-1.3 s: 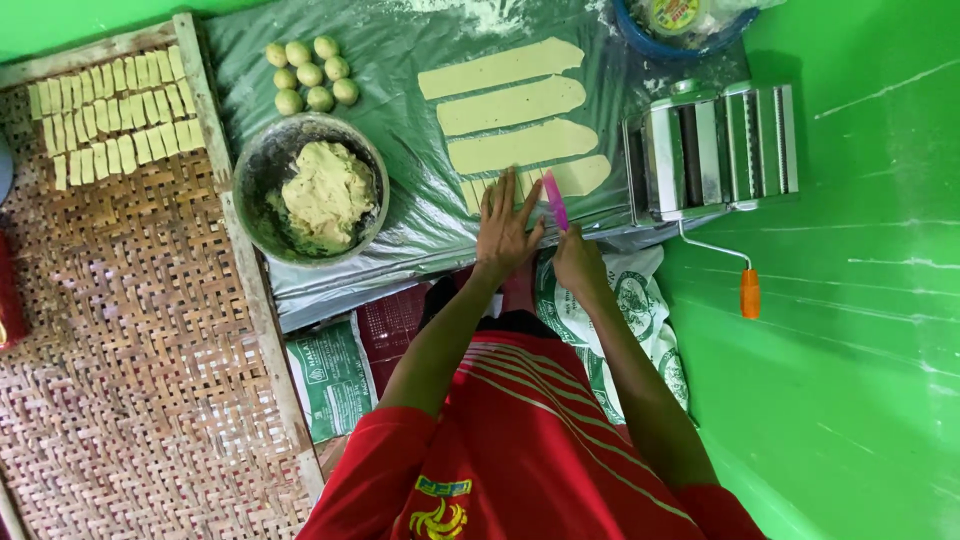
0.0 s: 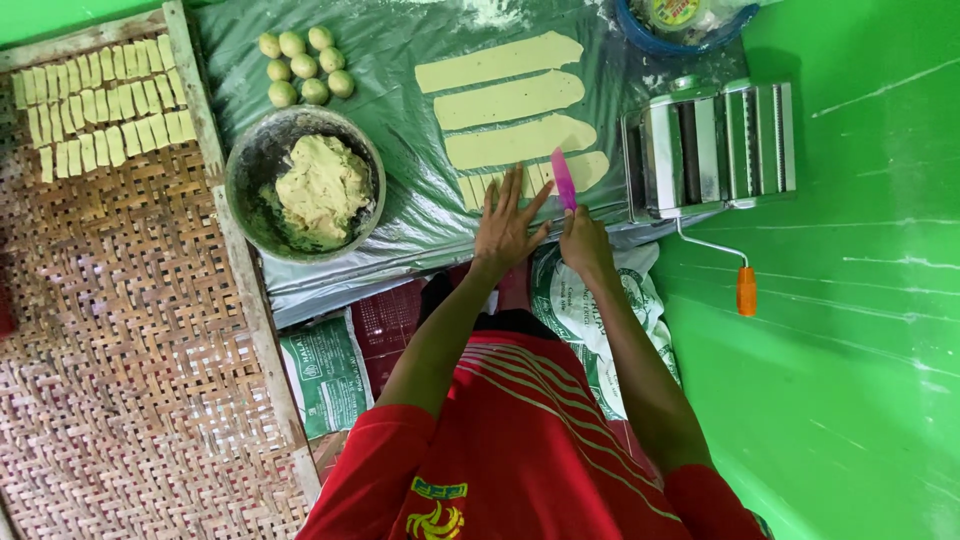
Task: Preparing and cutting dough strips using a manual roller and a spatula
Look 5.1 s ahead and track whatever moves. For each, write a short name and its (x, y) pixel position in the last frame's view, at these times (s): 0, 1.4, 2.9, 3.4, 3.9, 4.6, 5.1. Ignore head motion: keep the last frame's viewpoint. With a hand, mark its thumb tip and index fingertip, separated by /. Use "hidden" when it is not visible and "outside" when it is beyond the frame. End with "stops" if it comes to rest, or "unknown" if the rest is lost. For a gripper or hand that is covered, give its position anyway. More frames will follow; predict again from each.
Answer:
pink plastic spatula: (564, 181) (562, 180) (574, 175) (577, 177) (577, 175) (590, 183) (588, 174)
left hand: (552, 221)/(554, 181) (552, 221)/(555, 180) (569, 200)/(570, 165) (574, 203)/(570, 166) (568, 202)/(560, 169) (574, 208)/(577, 171) (578, 209)/(579, 169)
right hand: (562, 212)/(567, 223) (558, 213)/(564, 221) (575, 209)/(578, 217) (577, 213)/(582, 218) (577, 207)/(581, 214) (593, 212)/(596, 221) (587, 208)/(589, 219)

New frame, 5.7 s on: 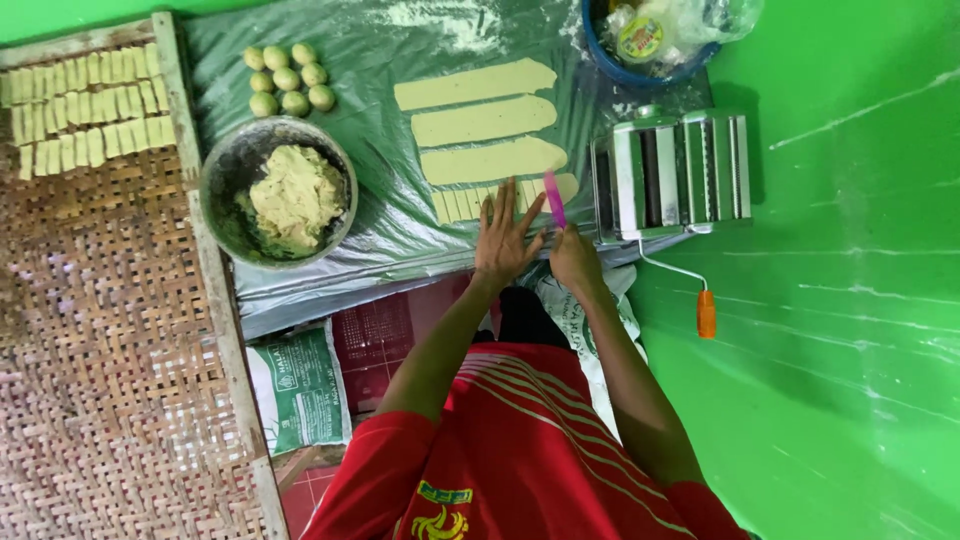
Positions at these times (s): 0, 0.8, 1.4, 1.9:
pink plastic spatula: (555, 199) (557, 207) (568, 243) (584, 241)
left hand: (546, 230)/(546, 192) (545, 233)/(545, 195) (535, 230)/(537, 200) (521, 335)/(508, 319)
right hand: (553, 233)/(555, 244) (559, 237)/(559, 245) (566, 273)/(567, 286) (570, 273)/(555, 298)

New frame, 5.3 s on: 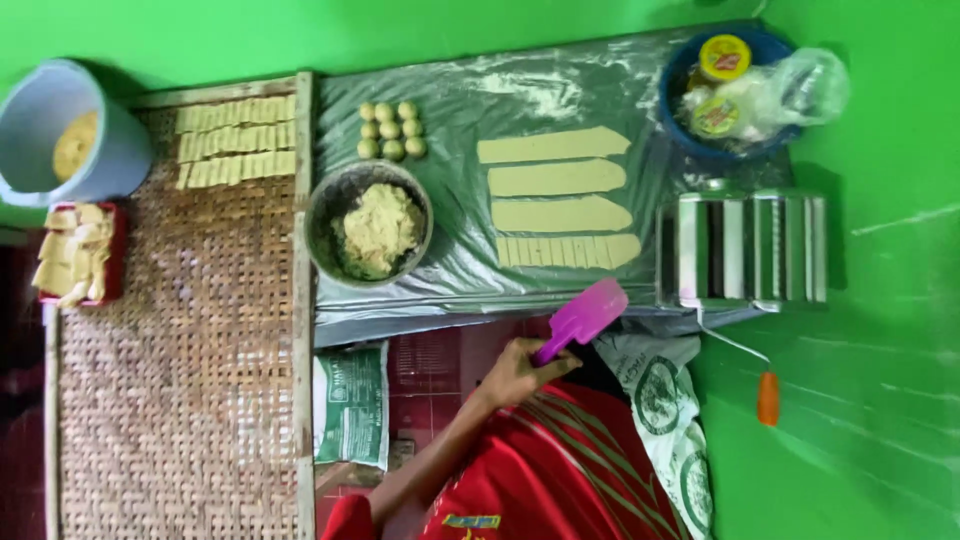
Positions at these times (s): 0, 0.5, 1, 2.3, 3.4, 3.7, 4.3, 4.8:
pink plastic spatula: (585, 315) (581, 354) (600, 352) (643, 287) (632, 291) (634, 291) (641, 312) (652, 294)
left hand: (577, 369)/(574, 369) (568, 407)/(570, 410) (581, 398)/(587, 396) (607, 328)/(607, 324) (628, 302)/(629, 273) (627, 302)/(627, 273) (626, 297)/(619, 264) (627, 302)/(632, 273)

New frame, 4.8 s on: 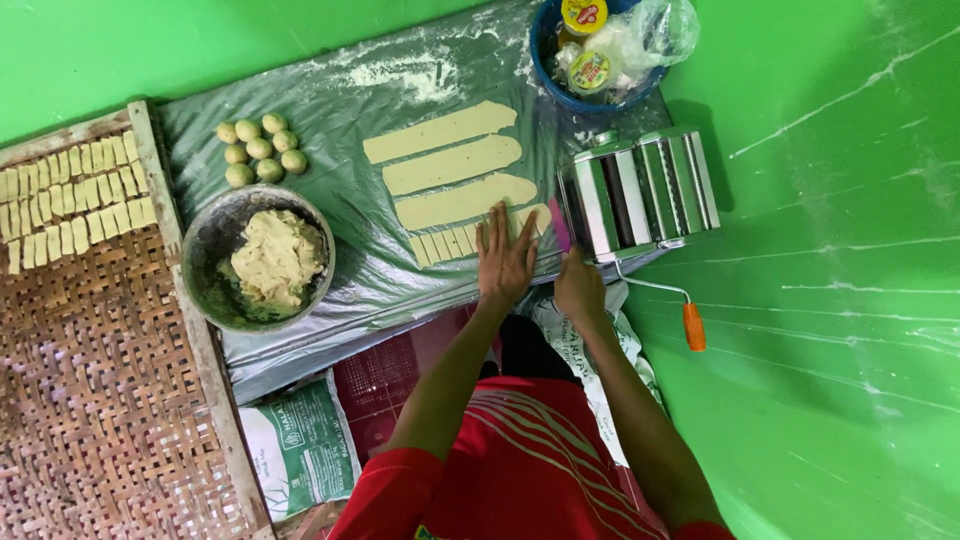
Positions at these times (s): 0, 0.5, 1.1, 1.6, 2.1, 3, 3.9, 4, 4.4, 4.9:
pink plastic spatula: (559, 226) (550, 218) (548, 222) (548, 211) (552, 219) (542, 224) (555, 236) (574, 245) (583, 260) (576, 270)
small dough scrap: hidden hidden hidden hidden hidden (554, 211) (554, 211) (554, 211) (531, 217) (502, 225)
left hand: (537, 242)/(535, 211) (537, 241)/(538, 209) (537, 243)/(539, 212) (534, 240)/(523, 210) (527, 242)/(520, 211) (530, 243)/(531, 214) (529, 240)/(527, 214) (529, 237)/(527, 214) (569, 221)/(566, 202) (511, 211)/(512, 201)
right hand: (565, 257)/(564, 258) (556, 247)/(558, 249) (554, 248)/(557, 251) (551, 246)/(553, 246) (557, 246)/(558, 253) (547, 250)/(550, 254) (565, 268)/(567, 264) (578, 273)/(575, 270) (587, 288)/(587, 307) (580, 293)/(582, 311)

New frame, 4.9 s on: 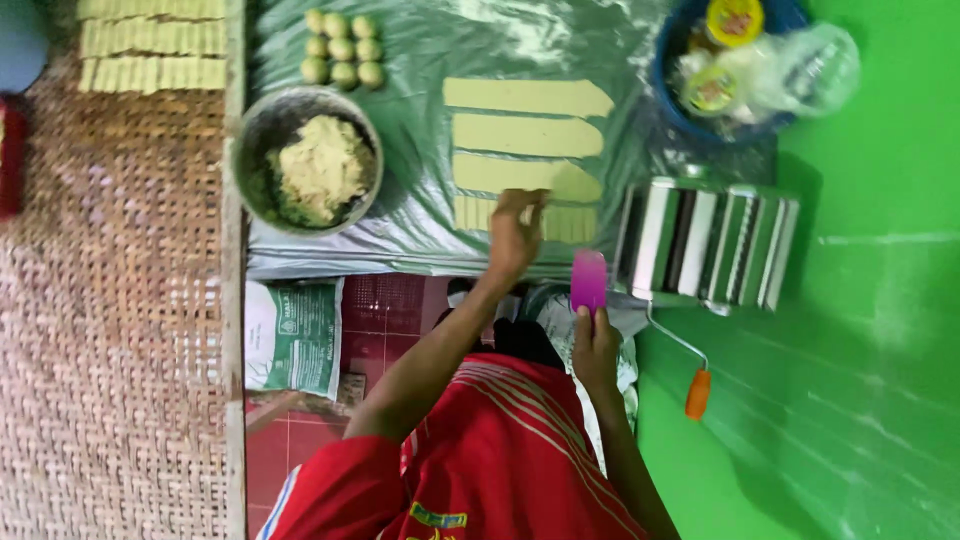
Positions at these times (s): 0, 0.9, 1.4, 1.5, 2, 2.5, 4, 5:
pink plastic spatula: (588, 282) (440, 217) (415, 183) (410, 183) (419, 184) (420, 195) (422, 214) (428, 189)
left hand: (542, 201)/(547, 192) (290, 198)/(284, 196) (292, 203)/(295, 186) (332, 215)/(335, 201) (411, 194)/(418, 188) (416, 189)/(420, 178) (305, 191)/(314, 185) (337, 211)/(332, 212)
right hand: (584, 307)/(580, 324) (432, 248)/(445, 252) (409, 220)/(423, 224) (404, 219)/(420, 220) (414, 220)/(428, 228) (412, 236)/(429, 243) (416, 244)/(423, 254) (419, 223)/(432, 233)

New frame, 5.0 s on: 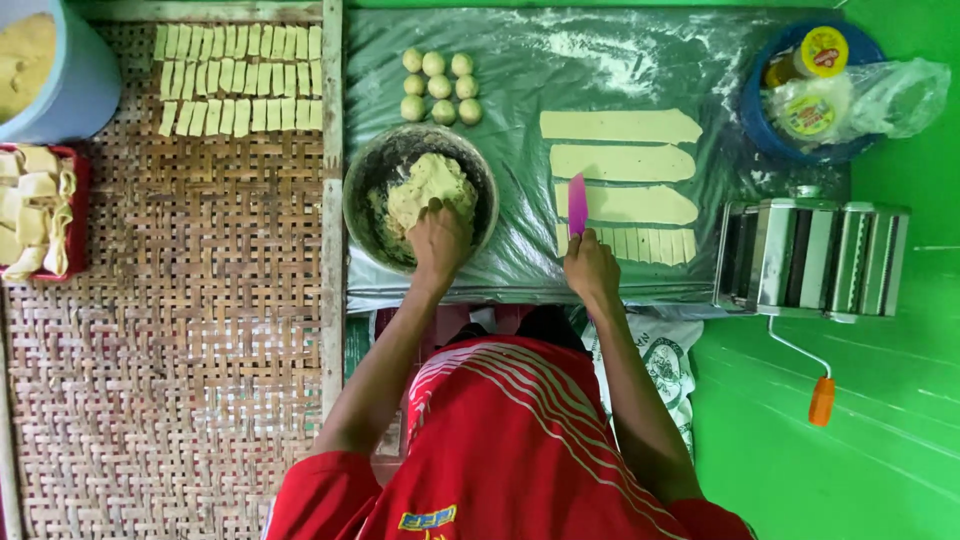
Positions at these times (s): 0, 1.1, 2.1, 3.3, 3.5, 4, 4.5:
pink plastic spatula: (578, 206) (574, 201) (578, 235) (586, 208) (583, 208) (579, 207) (583, 234)
left hand: (463, 223)/(453, 223) (565, 207)/(563, 186) (561, 208)/(561, 187) (560, 213)/(566, 195) (562, 214)/(570, 195) (566, 216)/(572, 195) (565, 221)/(572, 193)
right hand: (572, 240)/(574, 248) (573, 235)/(576, 245) (576, 270)/(580, 277) (583, 240)/(583, 249) (581, 240)/(582, 249) (578, 240)/(580, 250) (582, 267)/(585, 275)

